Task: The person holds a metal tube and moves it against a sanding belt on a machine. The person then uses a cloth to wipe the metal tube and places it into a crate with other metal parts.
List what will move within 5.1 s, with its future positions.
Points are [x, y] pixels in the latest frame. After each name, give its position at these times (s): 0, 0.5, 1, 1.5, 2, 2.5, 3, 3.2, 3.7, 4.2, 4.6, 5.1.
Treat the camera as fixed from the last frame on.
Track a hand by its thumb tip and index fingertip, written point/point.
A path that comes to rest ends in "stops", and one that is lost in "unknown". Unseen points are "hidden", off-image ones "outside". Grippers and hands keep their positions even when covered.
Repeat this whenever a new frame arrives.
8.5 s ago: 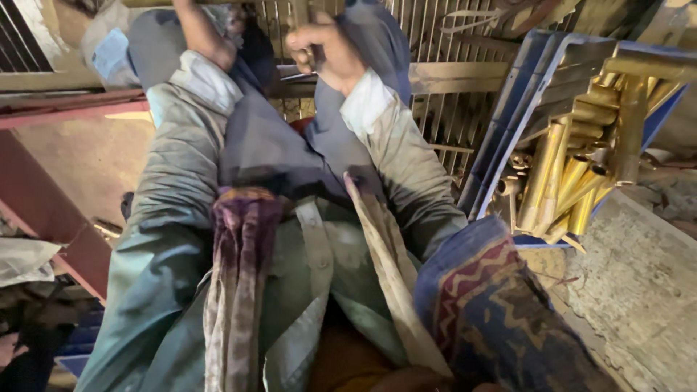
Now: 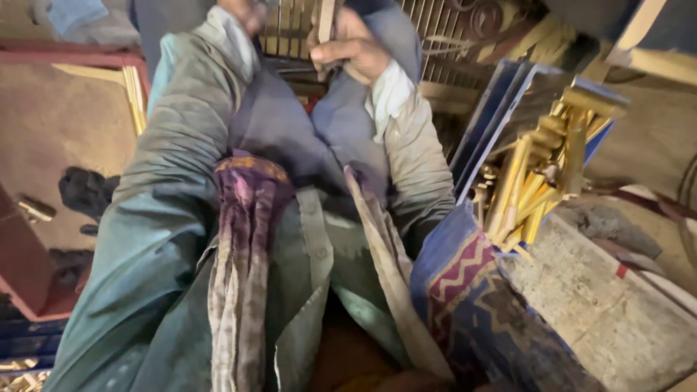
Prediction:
brass tube with flat spout: [326, 24] [322, 24] [338, 26] [310, 89] [305, 74] [345, 91] [384, 74] [393, 65] [419, 11] [400, 1] [406, 9] [401, 5]
small grey cloth: hidden hidden hidden [275, 94] [275, 66] [252, 20] [290, 41] [300, 33] [328, 10] [308, 2] [319, 9] [326, 12]
right hand: [320, 52]/[315, 23] [320, 45]/[316, 25] [328, 72]/[324, 33] [345, 61]/[334, 42] [321, 99]/[329, 57] [354, 172]/[345, 97] [411, 109]/[419, 73] [411, 95]/[415, 48] [422, 14]/outside [408, 3]/outside [411, 8]/outside [411, 1]/outside

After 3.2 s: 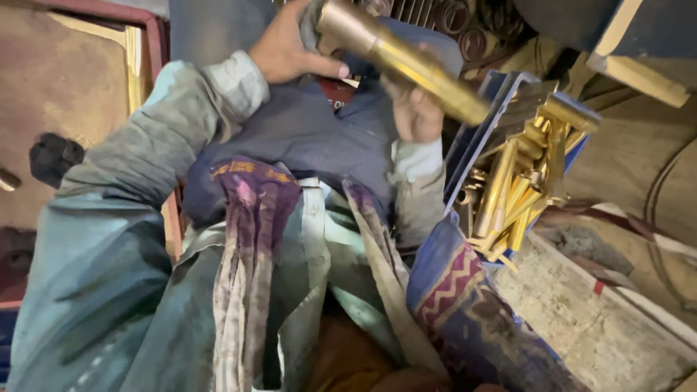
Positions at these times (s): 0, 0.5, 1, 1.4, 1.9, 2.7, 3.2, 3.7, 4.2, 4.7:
brass tube with flat spout: [401, 62] [425, 15] [407, 5] [413, 12] [408, 7] [414, 18] [401, 11] [402, 8] [394, 6] [418, 27]
small grey cloth: [311, 24] [337, 8] outside [329, 5] [334, 10] [340, 16] [319, 5] outside outside [322, 19]
left hand: [337, 69]/[338, 12] [347, 34]/[347, 33] [335, 27]/outside [348, 25]/[345, 6] [344, 5]/outside outside/[343, 3] outside outside outside [330, 1]/[341, 4]
right hand: [416, 92]/[423, 47] [428, 18]/[427, 3] [415, 7]/[408, 1] [416, 12]/[404, 4] [416, 6]/outside [433, 13]/[420, 3] [416, 6]/outside [414, 7]/outside outside [440, 42]/[436, 10]

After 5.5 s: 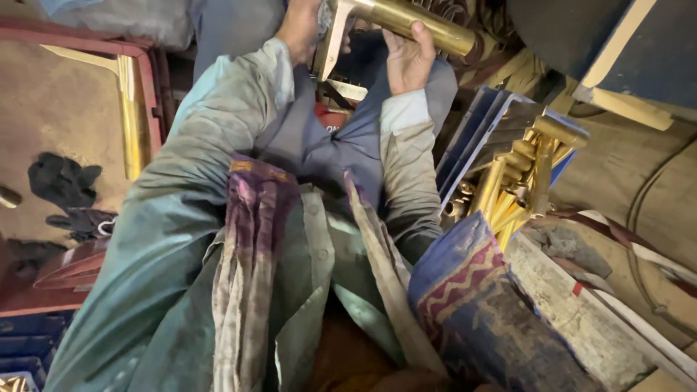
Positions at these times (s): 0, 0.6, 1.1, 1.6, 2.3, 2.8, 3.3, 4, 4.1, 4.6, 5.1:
brass tube with flat spout: [403, 20] [379, 21] [398, 16] [392, 13] [373, 24] [370, 23] [395, 11] [390, 15] [407, 41] [412, 39] [385, 23]
small grey cloth: [325, 16] [310, 12] [315, 8] [313, 5] [303, 7] [295, 9] [297, 13] [300, 20] [298, 37] [303, 32] [292, 22]
left hand: outside/[340, 8] outside/[318, 3] outside outside outside/[305, 4] outside/[303, 4] outside outside [302, 27]/[305, 2] [319, 48]/[308, 48] [311, 45]/[309, 10]
right hand: [421, 27]/[415, 13] [398, 21]/[389, 13] [411, 17]/[403, 7] [406, 16]/[401, 4] [411, 21]/[406, 13] [383, 20]/[374, 12] unknown

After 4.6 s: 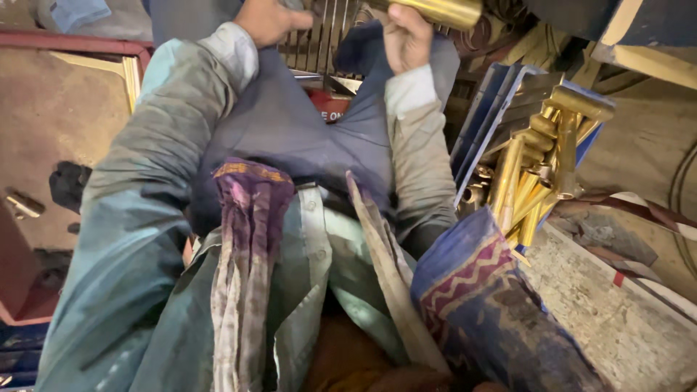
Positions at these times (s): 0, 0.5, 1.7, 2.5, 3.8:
brass tube with flat spout: [408, 4] outside outside [408, 1] [373, 4]
small grey cloth: [292, 5] outside [282, 0] hidden outside
left hand: [309, 22]/[298, 23] [297, 16]/outside [297, 18]/[300, 11] [315, 22]/[310, 11] [318, 15]/outside
right hand: [400, 11]/outside outside outside [399, 1]/outside [389, 1]/outside

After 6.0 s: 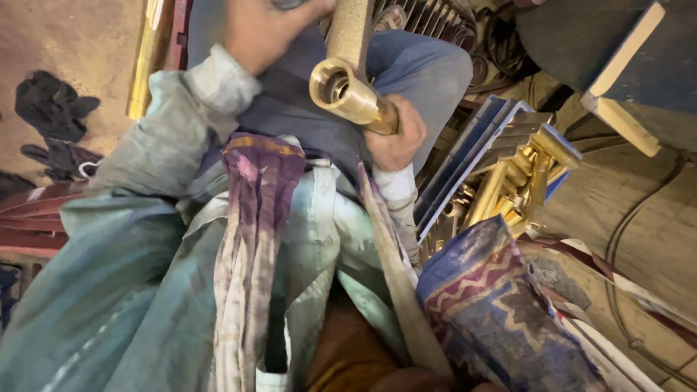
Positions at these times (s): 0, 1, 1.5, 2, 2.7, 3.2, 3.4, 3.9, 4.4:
brass tube with flat spout: [354, 98] [324, 58] [243, 7] outside outside outside stops
small grey cloth: [289, 3] [268, 21] [258, 45] outside outside [296, 16] [317, 47] [279, 58] [318, 71]
left hand: [314, 10]/outside [308, 47]/outside [307, 79]/outside [160, 17]/outside [174, 16]/outside [287, 31]/outside [309, 73]/[327, 4] [275, 33]/outside [319, 101]/[338, 57]
right hand: [369, 113]/[383, 100] [328, 113]/[355, 88] [276, 101]/[331, 16] [281, 90]/[285, 50] [286, 64]/[290, 39] [307, 57]/[306, 17] [317, 53]/[325, 17] [297, 60]/[305, 34] [319, 78]/[334, 33]

